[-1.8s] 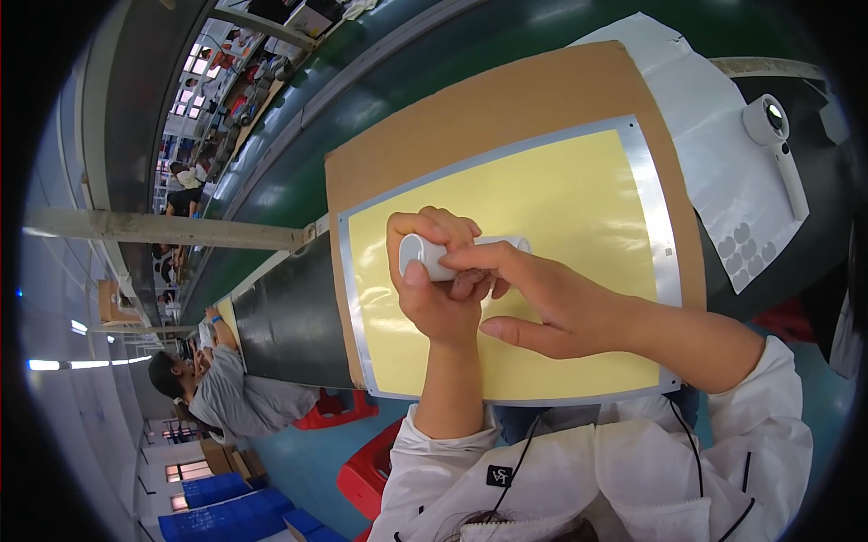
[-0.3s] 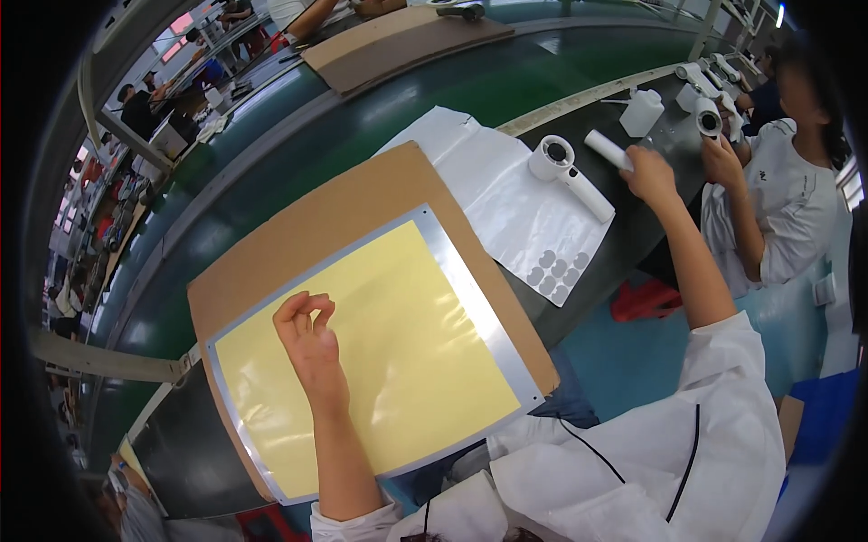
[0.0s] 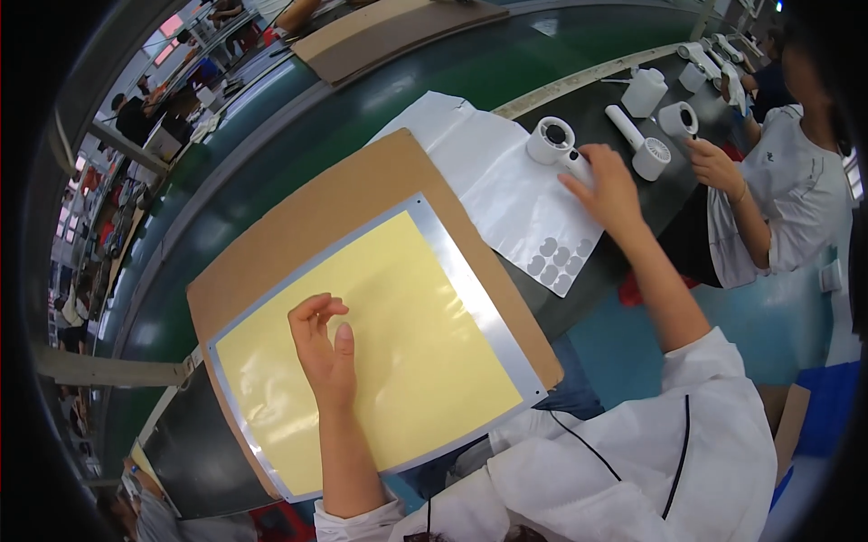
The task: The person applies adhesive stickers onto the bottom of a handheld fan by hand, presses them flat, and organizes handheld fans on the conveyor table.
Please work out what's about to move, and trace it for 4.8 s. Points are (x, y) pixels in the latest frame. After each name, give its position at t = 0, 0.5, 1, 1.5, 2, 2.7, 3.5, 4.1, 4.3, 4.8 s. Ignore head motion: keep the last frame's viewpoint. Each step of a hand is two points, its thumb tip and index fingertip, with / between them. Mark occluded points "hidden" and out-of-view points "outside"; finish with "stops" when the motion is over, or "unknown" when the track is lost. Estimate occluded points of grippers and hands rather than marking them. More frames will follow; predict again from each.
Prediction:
white handheld fan: (568, 154) (543, 182) stops
yellow sheet with silver border: (372, 348) (372, 348) (372, 348) (372, 348) (379, 353) (382, 345) (361, 319) (409, 318) (409, 318) (379, 320)
left hand: (349, 322)/(327, 296) (379, 331)/(377, 317) (383, 329)/(385, 317) (390, 330)/(391, 332) (403, 327)/(404, 331) (377, 287)/(352, 243) (292, 264)/(277, 236) (450, 459)/(453, 407) (479, 490)/(495, 436) (456, 345)/(455, 307)
right hand: (572, 175)/(587, 152) (549, 196)/(557, 170) (616, 158)/(629, 135) (635, 187)/(639, 202) (633, 192)/(631, 197) (624, 193)/(622, 196) (616, 195)/(617, 196) (623, 185)/(648, 176) (632, 178)/(651, 173) (594, 226)/(597, 219)

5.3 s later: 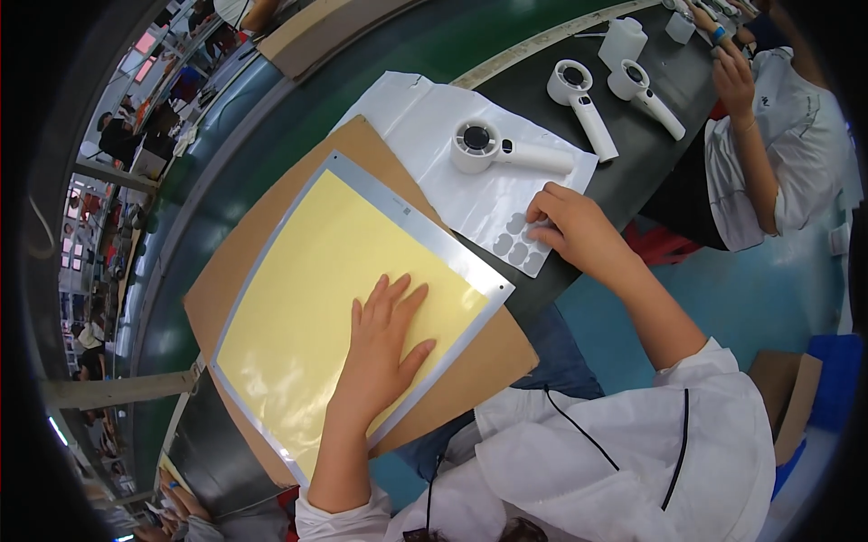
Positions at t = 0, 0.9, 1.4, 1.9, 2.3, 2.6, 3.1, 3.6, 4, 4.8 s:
white handheld fan: (507, 150) (507, 150) (507, 150) (499, 150) (454, 151) (360, 280) (277, 341) (288, 331) (278, 317) (298, 309)
yellow sheet with silver border: (346, 312) (339, 312) (331, 323) stops
gray oval sticker: hidden hidden (561, 212) (585, 170) (590, 173) (471, 249) (285, 295) (278, 303) (291, 307) (295, 326)
left hand: (432, 342)/(424, 294) (467, 376)/(459, 336) (473, 381)/(474, 339) (516, 161)/(542, 140) (480, 166)/(494, 143) (378, 273)/(351, 249) (285, 325)/(265, 306) (309, 333)/(289, 295) (282, 326)/(280, 285) (336, 309)/(305, 294)
right hand: (536, 234)/(540, 221) (533, 237)/(534, 226) (559, 218)/(562, 212) (592, 180)/(596, 169) (592, 184)/(596, 173) (487, 251)/(484, 225) (301, 299)/(290, 259) (276, 298)/(278, 274) (294, 294)/(291, 279) (305, 319)/(303, 309)

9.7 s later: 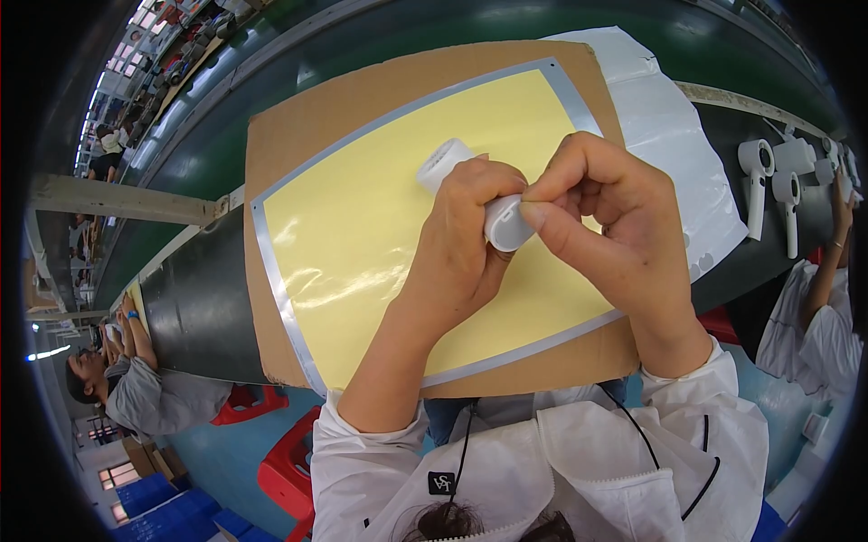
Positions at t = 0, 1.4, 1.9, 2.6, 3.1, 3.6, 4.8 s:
gray oval sticker: (509, 226) (494, 212) (500, 209) (519, 206) (517, 208) stops
left hand: (519, 224)/(518, 187) (511, 206)/(492, 174) (507, 208)/(503, 169) (519, 212)/(495, 179) (518, 211)/(493, 188) (520, 211)/(491, 189) unknown
right hand: (533, 217)/(544, 208) (523, 238)/(532, 234) (531, 213)/(538, 201) (544, 203)/(554, 197) unknown

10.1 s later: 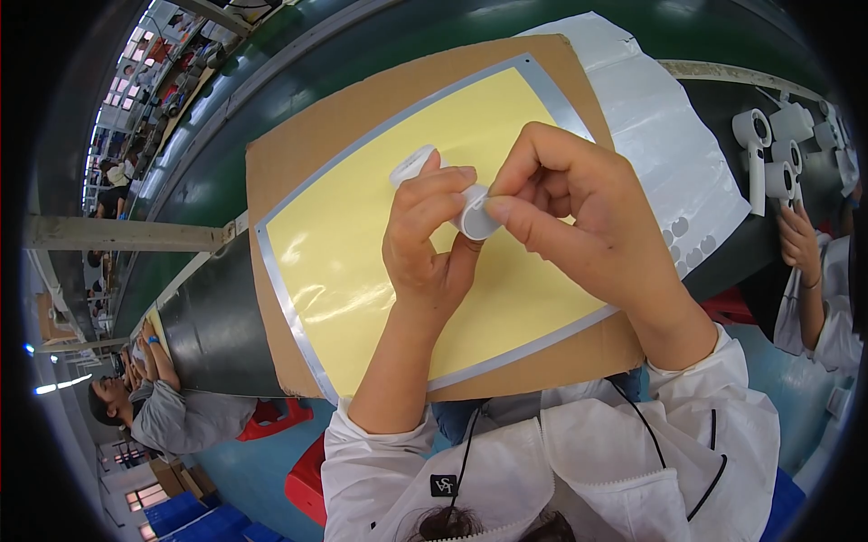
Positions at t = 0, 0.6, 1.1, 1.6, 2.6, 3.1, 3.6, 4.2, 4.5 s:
white handheld fan: (450, 194) (450, 193) (452, 196) (449, 197) (437, 196) (445, 197) (441, 194) (425, 192) (424, 193)
gray oval sticker: (479, 217) (479, 216) (474, 220) (469, 219) (444, 213) (472, 216) stops
left hand: (492, 208)/(462, 197) (491, 207)/(461, 197) (499, 212)/(452, 199) (494, 212)/(445, 200) (478, 205)/(447, 167) (488, 203)/(477, 164) (477, 202)/(481, 162) (466, 197)/(470, 154) (465, 197)/(471, 153)
right hand: (500, 212)/(513, 203) (498, 213)/(512, 198) (488, 204)/(509, 190) (491, 197)/(499, 191) (487, 212)/(464, 189) (489, 193)/(488, 188) (482, 199)/(492, 194) (480, 202)/(483, 189) (477, 195)/(481, 188)

